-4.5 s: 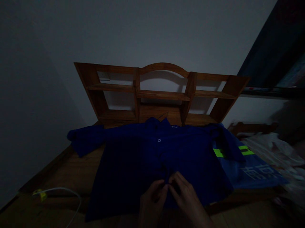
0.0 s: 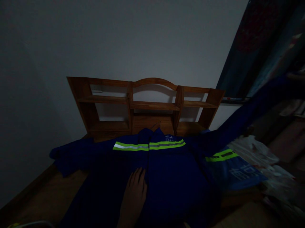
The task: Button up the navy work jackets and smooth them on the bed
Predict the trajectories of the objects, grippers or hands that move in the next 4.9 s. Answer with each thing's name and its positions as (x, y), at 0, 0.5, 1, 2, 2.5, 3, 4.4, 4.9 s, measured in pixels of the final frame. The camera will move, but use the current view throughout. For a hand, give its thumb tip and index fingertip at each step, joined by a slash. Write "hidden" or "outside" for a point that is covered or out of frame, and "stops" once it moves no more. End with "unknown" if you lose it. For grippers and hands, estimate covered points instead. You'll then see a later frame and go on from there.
left hand: (144, 183)/(147, 171) (122, 170)/(117, 162) (122, 155)/(117, 149) (106, 156)/(103, 152) (181, 166)/(186, 162) (143, 154)/(142, 150) unknown

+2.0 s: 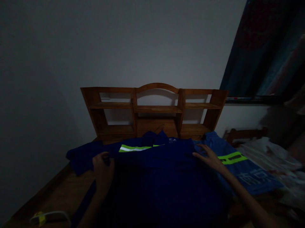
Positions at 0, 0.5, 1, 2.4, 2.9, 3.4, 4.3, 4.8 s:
navy work jacket with reflective stripe: (153, 179) (154, 178) (156, 172) (155, 175) (154, 176) (156, 179) (157, 186) (158, 189)
left hand: (112, 157)/(110, 152) (183, 168)/(188, 163) (146, 155)/(145, 151) unknown
right hand: (196, 153)/(195, 144) (191, 135)/(189, 136) (191, 141)/(192, 137) (172, 181)/(170, 180) unknown

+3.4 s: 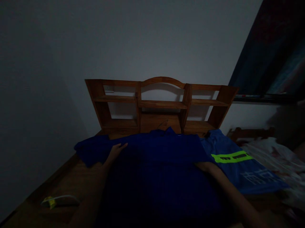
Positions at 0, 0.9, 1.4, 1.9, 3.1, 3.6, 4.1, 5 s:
navy work jacket with reflective stripe: (160, 174) (159, 180) (161, 183) (166, 184) (167, 183) (166, 181) (165, 178) (160, 170)
right hand: (190, 160)/(187, 154) (201, 168)/(200, 158) (202, 168)/(200, 158) (203, 167)/(201, 159) (198, 142)/(201, 146) unknown

